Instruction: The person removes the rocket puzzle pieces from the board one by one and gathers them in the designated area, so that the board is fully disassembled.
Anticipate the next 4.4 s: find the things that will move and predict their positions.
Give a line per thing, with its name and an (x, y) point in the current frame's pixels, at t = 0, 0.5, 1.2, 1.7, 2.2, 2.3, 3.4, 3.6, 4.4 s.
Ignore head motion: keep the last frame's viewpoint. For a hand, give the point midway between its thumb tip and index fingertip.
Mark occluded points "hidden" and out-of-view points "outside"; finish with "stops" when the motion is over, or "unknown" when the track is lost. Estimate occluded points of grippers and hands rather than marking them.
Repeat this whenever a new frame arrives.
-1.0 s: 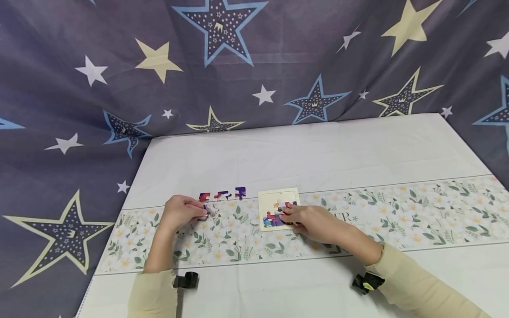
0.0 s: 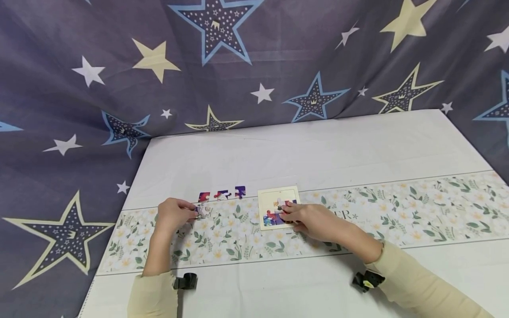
white puzzle piece with dark rocket window: (278, 205) (278, 205) (278, 205) (279, 205) (279, 206) (279, 206) (281, 207) (280, 207) (259, 205)
left hand: (192, 210) (193, 205) (240, 193) (271, 201) (274, 202) (274, 200) (275, 201) (274, 201) (253, 198)

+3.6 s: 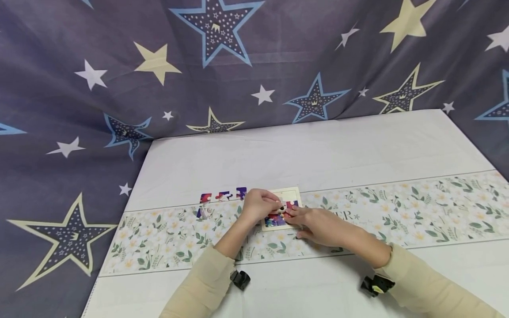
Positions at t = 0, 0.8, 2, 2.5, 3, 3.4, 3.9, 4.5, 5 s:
white puzzle piece with dark rocket window: (282, 208) (261, 206) (222, 215) stops
left hand: (275, 202) (254, 199) (215, 210) (215, 208) (224, 201) (254, 200) (283, 206) stops

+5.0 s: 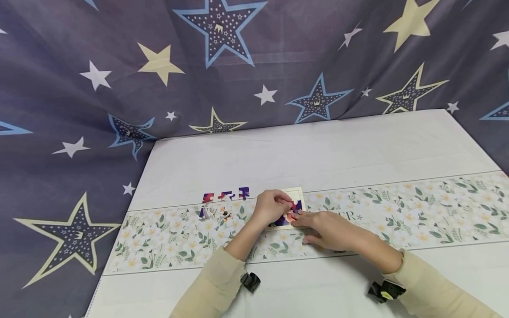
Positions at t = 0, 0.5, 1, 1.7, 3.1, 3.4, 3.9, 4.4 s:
red and dark purple puzzle piece: (296, 206) (296, 206) (295, 206) (296, 205) (259, 203) (247, 208) stops
left hand: (287, 204) (288, 203) (286, 203) (286, 202) (249, 199) (239, 204) (236, 203) (245, 200)

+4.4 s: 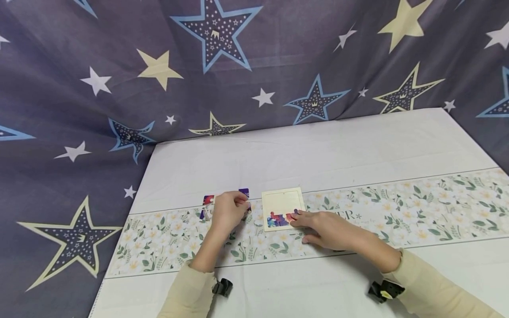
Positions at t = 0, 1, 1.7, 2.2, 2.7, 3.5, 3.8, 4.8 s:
blue and red corner puzzle piece: (272, 221) (272, 221) (273, 222) (272, 222) (272, 220) (266, 219) (250, 220) (202, 233)
left hand: (244, 201) (269, 213) (268, 211) (268, 210) (268, 212) (258, 213) (245, 213) (198, 225)

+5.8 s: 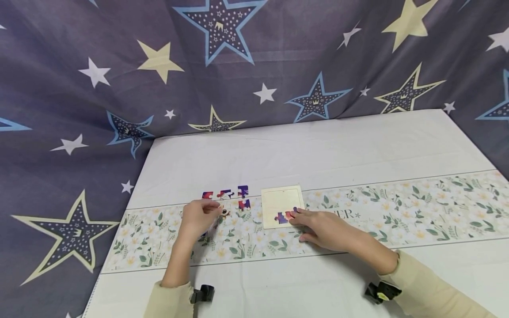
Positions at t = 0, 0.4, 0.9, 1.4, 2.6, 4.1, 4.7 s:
left hand: (216, 207) (242, 205) (268, 213) (274, 216) stops

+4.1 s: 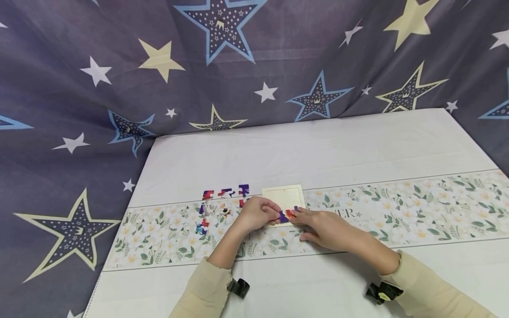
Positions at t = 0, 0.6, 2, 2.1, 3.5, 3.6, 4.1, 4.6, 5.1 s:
purple and orange puzzle piece: (286, 216) (286, 215) (240, 225) (235, 226) (225, 227) stops
left hand: (274, 212) (275, 212) (231, 218) (226, 219) (215, 223) (216, 221) (233, 212) (266, 211) (281, 211)
right hand: (290, 229) (289, 229) (289, 229) (289, 229) (286, 224) (286, 223) (288, 216) (290, 208) (293, 205)

